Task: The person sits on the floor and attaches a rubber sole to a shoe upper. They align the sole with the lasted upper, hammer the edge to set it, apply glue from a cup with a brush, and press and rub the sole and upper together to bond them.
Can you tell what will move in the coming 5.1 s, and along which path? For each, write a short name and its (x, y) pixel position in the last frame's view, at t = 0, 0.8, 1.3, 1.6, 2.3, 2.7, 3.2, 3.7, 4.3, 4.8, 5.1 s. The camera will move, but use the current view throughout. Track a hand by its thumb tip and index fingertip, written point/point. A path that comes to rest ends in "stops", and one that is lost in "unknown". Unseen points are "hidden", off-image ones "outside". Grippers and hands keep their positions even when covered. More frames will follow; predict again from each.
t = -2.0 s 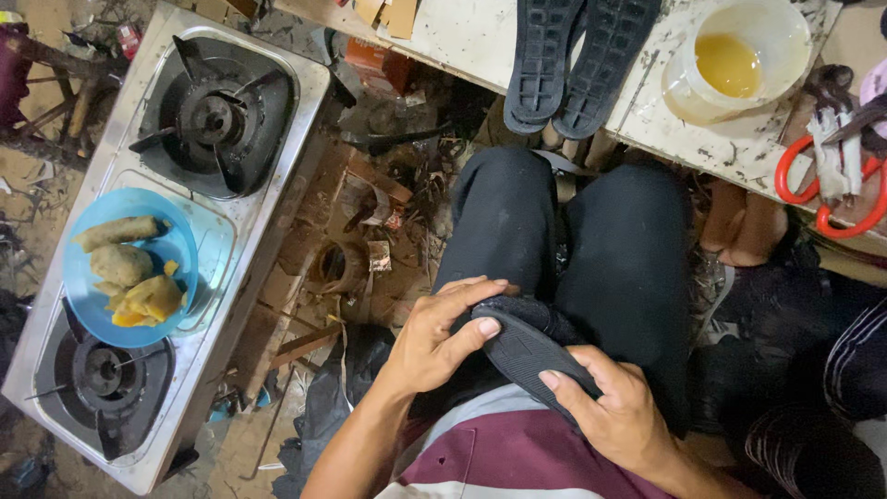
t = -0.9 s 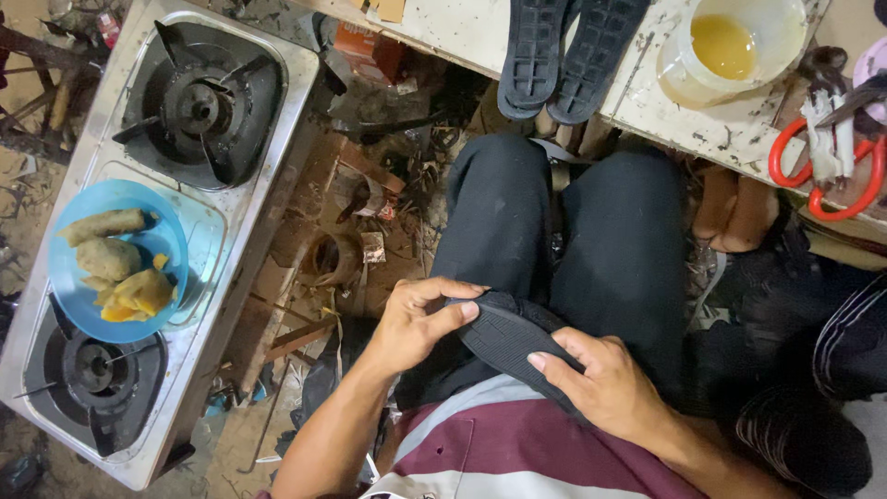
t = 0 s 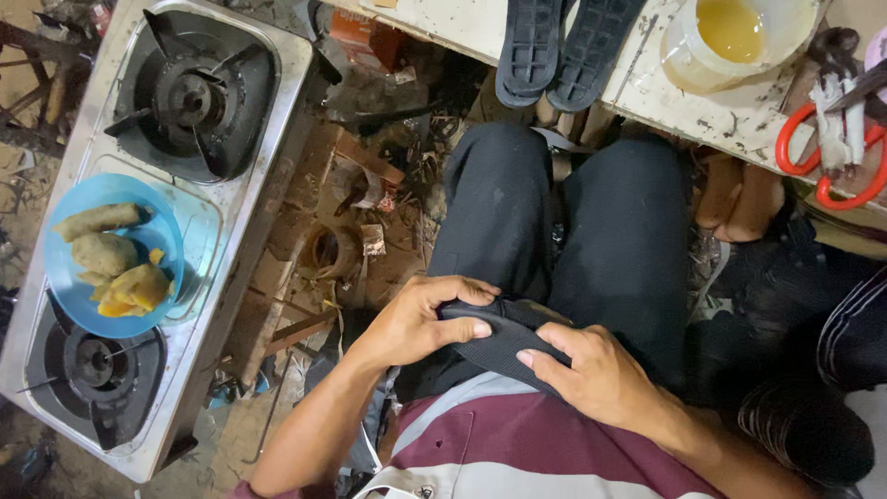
black rubber sole: (510, 349) (603, 270) (581, 273) (571, 271) (576, 263) (579, 258) (579, 296) (573, 333) (553, 354) (492, 355) (485, 358)
black shoe upper on wooden last: (523, 313) (576, 224) (573, 214) (574, 187) (598, 176) (598, 174) (593, 223) (566, 281) (544, 319) (496, 321) (495, 327)
left hand: (485, 327)/(487, 301) (536, 314)/(520, 269) (552, 304)/(530, 282) (553, 268)/(547, 239) (575, 228)/(569, 207) (581, 221)/(576, 155) (596, 269)/(599, 212) (565, 312)/(574, 250) (561, 349)/(565, 309) (469, 354)/(474, 309) (473, 365)/(469, 313)
right hand: (523, 354)/(542, 354) (665, 261)/(674, 222) (618, 241)/(624, 205) (600, 244)/(601, 209) (601, 241)/(617, 215) (605, 247)/(625, 228) (610, 292)/(627, 266) (580, 329)/(605, 305) (565, 349)/(581, 327) (522, 367)/(520, 352) (509, 371)/(501, 356)

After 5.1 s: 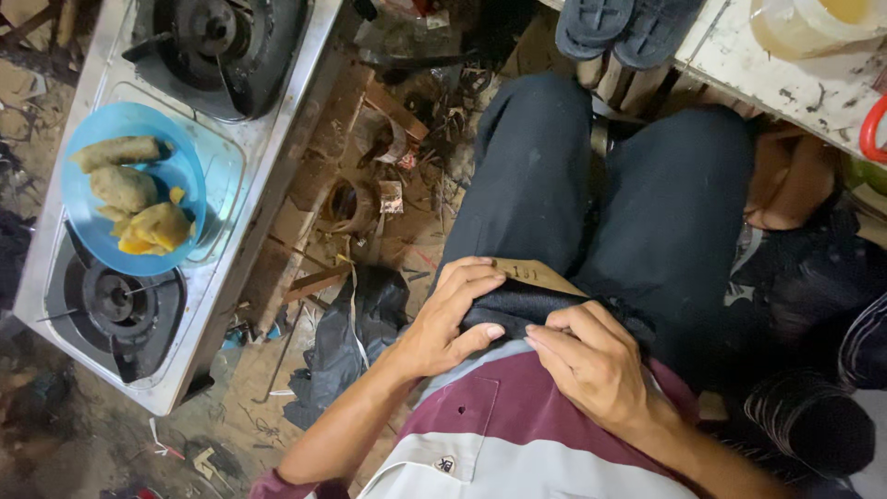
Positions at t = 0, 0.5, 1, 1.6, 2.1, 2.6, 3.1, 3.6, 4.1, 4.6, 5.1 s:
black rubber sole: (513, 328) (542, 339) (538, 345) (597, 353) (590, 365) (583, 342) (549, 342) (550, 343) (557, 355) (597, 360) (596, 365)
black shoe upper on wooden last: (527, 298) (545, 309) (543, 316) (599, 327) (595, 342) (602, 321) (559, 311) (558, 312) (568, 324) (589, 325) (585, 331)
left hand: (499, 334)/(500, 282) (504, 329)/(501, 293) (512, 347)/(510, 305) (578, 365)/(602, 298) (570, 383)/(601, 321) (580, 367)/(606, 293) (490, 348)/(470, 318) (535, 347)/(530, 315) (530, 364)/(521, 334) (566, 372)/(572, 311) (562, 384)/(571, 319)
right hand: (537, 344)/(531, 328) (581, 344)/(584, 335) (570, 341)/(588, 336) (613, 360)/(636, 332) (608, 372)/(627, 342) (606, 342)/(629, 306) (586, 347)/(597, 301) (569, 350)/(579, 332) (574, 357)/(608, 311) (598, 374)/(633, 326) (577, 372)/(631, 301)

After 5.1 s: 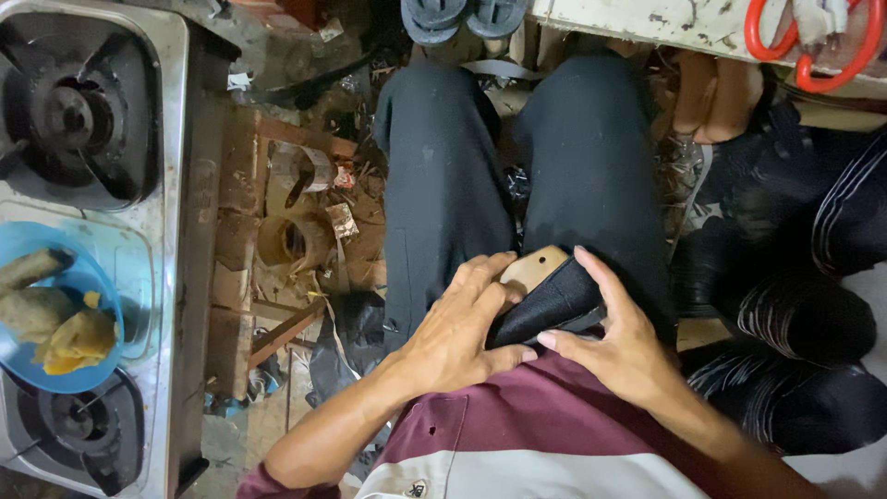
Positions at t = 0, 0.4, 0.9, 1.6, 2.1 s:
black rubber sole: (561, 331) (557, 342) (553, 345) (491, 290) (508, 288)
black shoe upper on wooden last: (541, 299) (539, 311) (543, 309) (506, 257) (524, 237)
left hand: (529, 362)/(519, 293) (515, 367)/(511, 311) (519, 370)/(522, 308) (437, 265)/(427, 209) (479, 238)/(483, 193)
right hand: (548, 342)/(583, 254) (555, 361)/(563, 267) (580, 348)/(580, 258) (581, 332)/(579, 279) (520, 278)/(534, 227)

